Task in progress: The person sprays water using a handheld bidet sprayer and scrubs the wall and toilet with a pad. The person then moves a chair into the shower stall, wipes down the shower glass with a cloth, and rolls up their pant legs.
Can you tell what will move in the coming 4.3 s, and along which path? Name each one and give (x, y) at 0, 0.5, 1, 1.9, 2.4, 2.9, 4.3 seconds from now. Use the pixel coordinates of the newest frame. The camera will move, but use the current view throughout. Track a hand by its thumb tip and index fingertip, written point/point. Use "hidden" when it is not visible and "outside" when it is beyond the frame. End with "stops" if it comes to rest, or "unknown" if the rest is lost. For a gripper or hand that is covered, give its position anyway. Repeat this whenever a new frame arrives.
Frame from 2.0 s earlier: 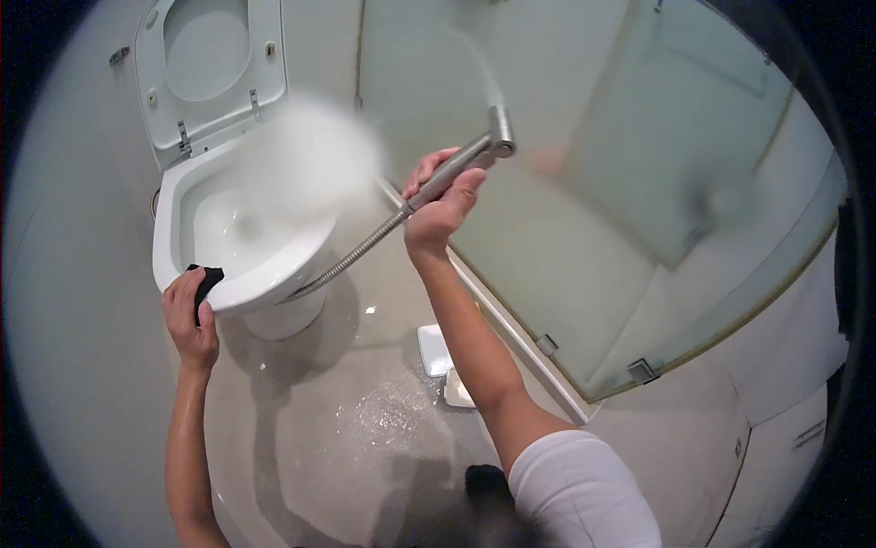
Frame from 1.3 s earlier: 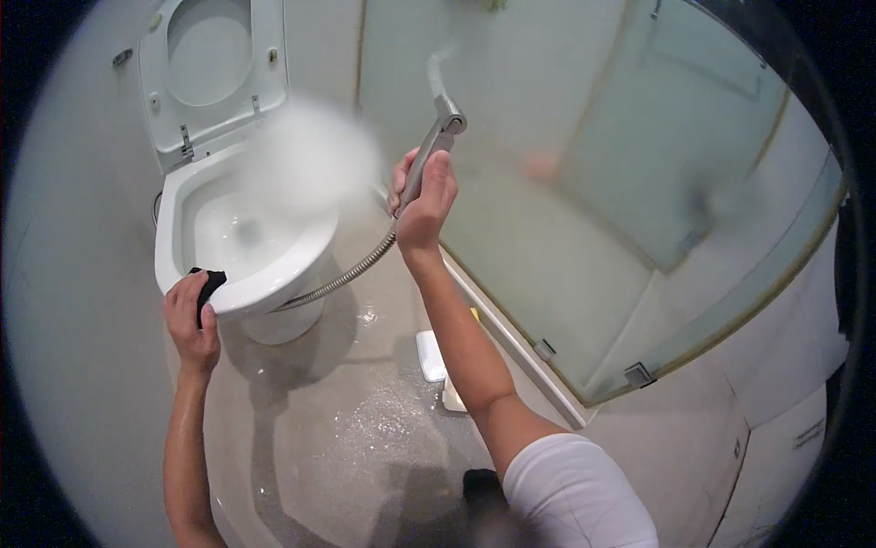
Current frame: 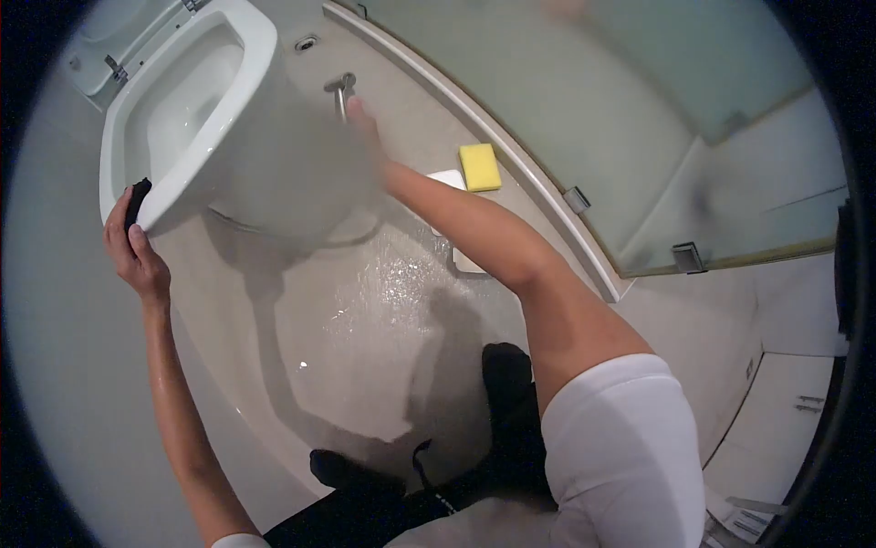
chrome bidet sprayer: (341, 99) (354, 118) (349, 141) (344, 176) stops
black scouring pad: (137, 200) (138, 199) (140, 200) (134, 213) (112, 251) (100, 275) (204, 168)
white plastic soap tub: (467, 262) (467, 262) (467, 262) (370, 171) (397, 236) (417, 282) (417, 282)
right hand: (358, 93)/(335, 128) (352, 136)/(340, 157) (347, 210)/(350, 209) (413, 131)/(419, 129) unknown

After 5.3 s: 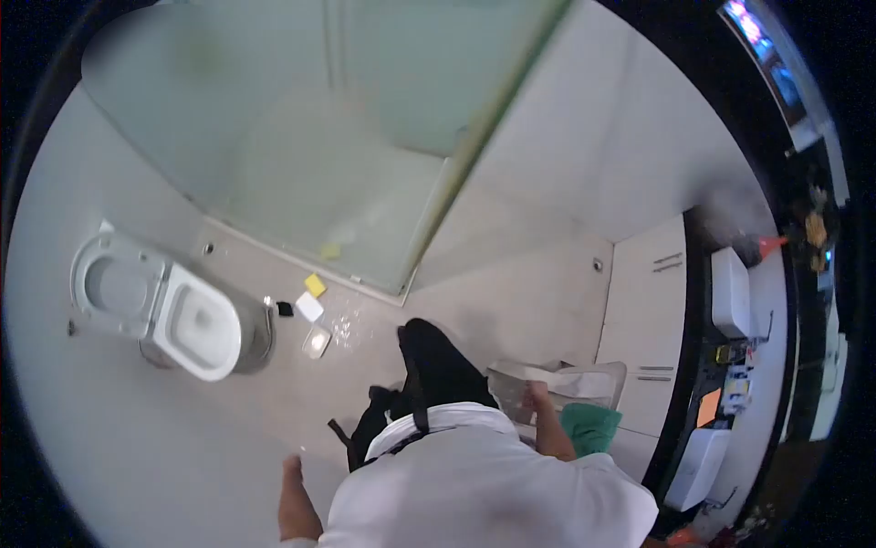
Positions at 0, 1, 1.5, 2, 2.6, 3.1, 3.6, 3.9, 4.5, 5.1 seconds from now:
lime green cloth: (205, 53) (205, 53) (205, 53) (205, 53) (205, 53) (215, 21) (377, 97) (435, 164) (582, 298) (601, 249)
white plastic chair: (547, 389) (547, 389) (547, 389) (547, 389) (547, 389) (547, 389) (547, 389) (547, 389) (547, 389) (569, 418)
left hand: (295, 450)/(299, 452) (446, 381)/(446, 383) (441, 286)/(441, 290) (468, 249)/(471, 251) (365, 202)/(369, 201) (376, 198)/(379, 194) (378, 80)/(380, 73) (469, 137)/(466, 144) (602, 298)/(602, 305) (619, 258)/(616, 258)
right hand: (526, 379)/(525, 383) (549, 117)/(548, 108) (555, 100)/(553, 93) (439, 38)/(432, 32) (228, 38)/(221, 39) outside (377, 36)/(393, 37) (444, 142)/(431, 145) (611, 302)/(592, 320) (612, 409)/(600, 420)

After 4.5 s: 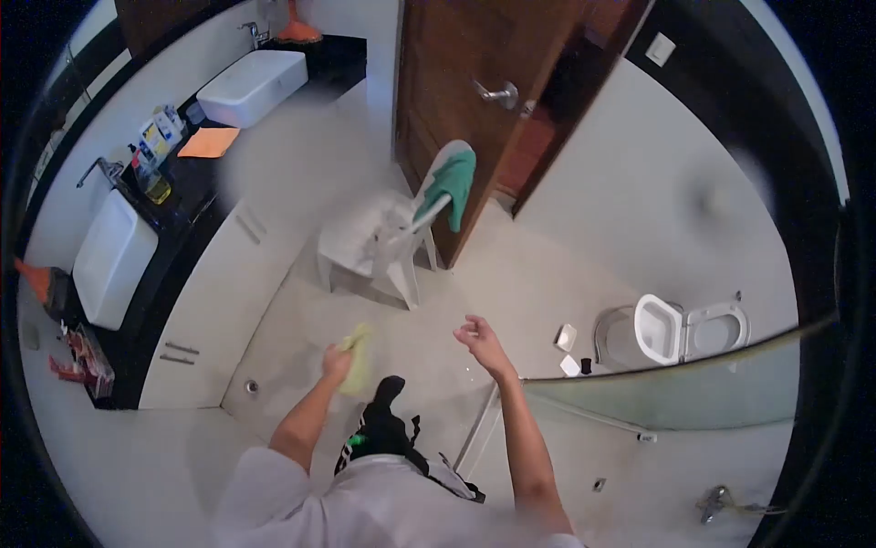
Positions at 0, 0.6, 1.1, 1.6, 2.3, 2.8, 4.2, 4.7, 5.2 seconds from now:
lime green cloth: (356, 360) (294, 415) (287, 400) (316, 377) (359, 387) (364, 417) hidden (491, 470) (777, 395)
white plastic chair: (387, 236) (392, 237) (414, 308) (410, 386) (430, 430) (510, 526) (643, 488) (645, 475) (653, 473)
left hand: (350, 353)/(341, 346) (282, 398)/(279, 399) (280, 386)/(278, 383) (324, 374)/(328, 367) (374, 398)/(375, 388) (381, 425)/(382, 410) (483, 459)/(471, 454) (514, 468)/(502, 464) (773, 420)/(783, 416)
right hand: (456, 333)/(466, 319) (426, 220)/(434, 214) (451, 330)/(454, 326) (476, 466)/(476, 452) (466, 547)/(479, 535) outside (696, 517)/(695, 515) (713, 493)/(709, 494) (710, 495)/(711, 495)

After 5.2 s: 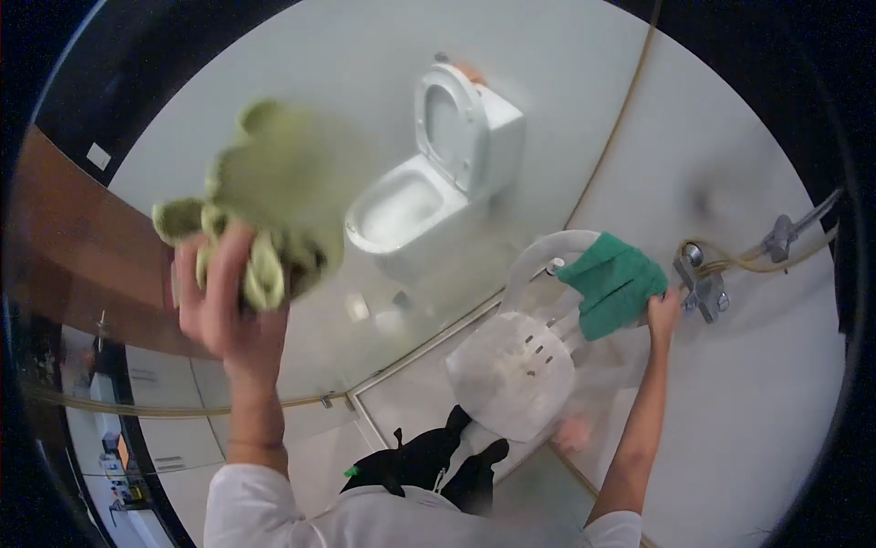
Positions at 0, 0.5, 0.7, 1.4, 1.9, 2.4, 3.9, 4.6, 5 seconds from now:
lime green cloth: (267, 205) (377, 320) (365, 361) (406, 296) (327, 127) (374, 336) outside hidden outside
left hand: (291, 262)/(269, 225) (392, 330)/(396, 321) (375, 365)/(382, 357) (390, 310)/(392, 295) (354, 141)/(341, 107) (388, 337)/(390, 331) (258, 34)/(232, 30) unknown
right hand: (655, 296)/(662, 289) (661, 310)/(671, 296) (644, 384)/(656, 371) (562, 449)/(560, 446) (568, 460)/(567, 456) (559, 473)/(554, 472) (572, 449)/(565, 448) (588, 462)/(579, 457) (584, 433)/(575, 431)

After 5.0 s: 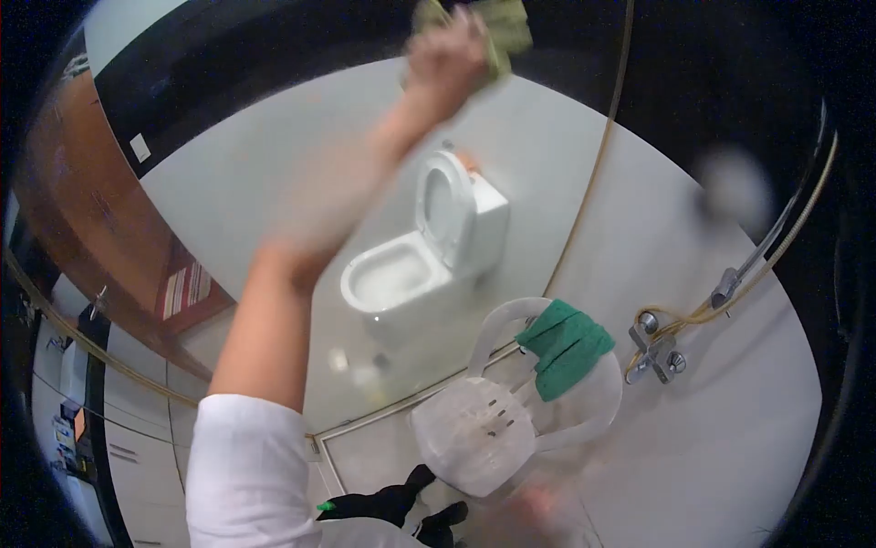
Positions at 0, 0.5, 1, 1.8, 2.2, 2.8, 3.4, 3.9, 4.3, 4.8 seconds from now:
lime green cloth: (479, 34) (95, 121) (386, 376) (339, 434) (353, 455) (349, 460) (310, 466) outside outside outside
pink bath loofah: (538, 501) (538, 501) (538, 501) (535, 502) (560, 490) (507, 437) (486, 424) stops
left hand: (455, 52)/(459, 31) (97, 110)/(90, 104) (391, 383)/(398, 376) (341, 434)/(345, 425) (352, 452)/(358, 443) (353, 460)/(355, 450) (311, 466)/(310, 454) outside outside outside
right hand: (540, 488)/(531, 486) (531, 495)/(525, 494) (491, 502)/(486, 502) (547, 505)/(545, 501) (565, 507)/(570, 502) (508, 448)/(514, 441) (481, 498)/(490, 490) (451, 519)/(450, 521) (355, 495)/(355, 497) (237, 473)/(243, 472)

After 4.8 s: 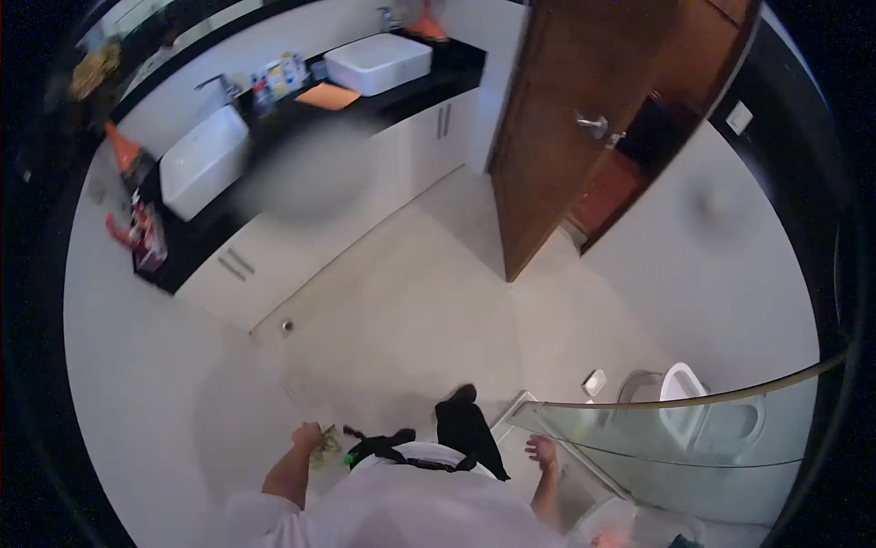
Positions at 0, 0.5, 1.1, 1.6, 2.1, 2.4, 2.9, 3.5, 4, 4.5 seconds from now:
lime green cloth: (326, 445) (429, 336) (548, 192) (595, 189) (635, 146) (635, 143) (636, 144) (573, 242) (625, 272) hidden
brown wooden door: (568, 123) (568, 123) (549, 93) (593, 109) (626, 93) (622, 90) (622, 95) (557, 116) stops
left hand: (323, 441)/(316, 431) (389, 347)/(373, 339) (567, 179)/(560, 170) (619, 178)/(610, 171) (651, 133)/(646, 128) (652, 121)/(648, 129) (650, 121)/(647, 126) (601, 249)/(600, 255) (591, 267)/(588, 270) (592, 257)/(583, 262)
right hand: (531, 437)/(529, 435) (543, 306)/(540, 307) (582, 362)/(577, 364) (579, 325)/(574, 327) (588, 298)/(581, 302) (585, 281)/(579, 282) (593, 274)/(587, 277) (593, 286)/(591, 285) (569, 289)/(566, 292) (587, 288)/(583, 284)

